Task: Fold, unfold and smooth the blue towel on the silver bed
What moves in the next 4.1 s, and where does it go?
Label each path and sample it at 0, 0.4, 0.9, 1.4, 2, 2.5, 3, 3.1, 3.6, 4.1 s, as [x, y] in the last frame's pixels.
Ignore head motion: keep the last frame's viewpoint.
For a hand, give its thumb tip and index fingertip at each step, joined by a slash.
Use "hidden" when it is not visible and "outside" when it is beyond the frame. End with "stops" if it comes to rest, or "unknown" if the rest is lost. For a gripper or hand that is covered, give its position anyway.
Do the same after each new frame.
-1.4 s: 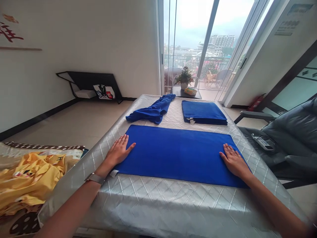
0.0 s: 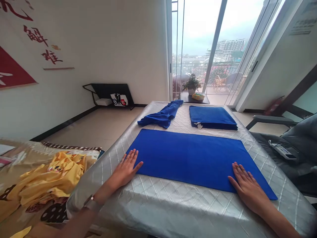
left hand: [142, 164]/[138, 151] [135, 164]/[130, 151] [136, 163]/[130, 150] [137, 162]/[130, 150] [136, 162]/[130, 150] [136, 162]/[131, 150] [147, 155]/[141, 146] [163, 158]/[162, 148] [174, 153]/[175, 142] [146, 142]/[141, 137]
right hand: [231, 180]/[231, 165] [248, 188]/[245, 170] [247, 181]/[247, 166] [185, 157]/[189, 147] [183, 157]/[189, 148] [222, 163]/[225, 154] [232, 166]/[230, 159] [232, 165]/[230, 159] [234, 166]/[231, 159] [235, 165]/[235, 156]

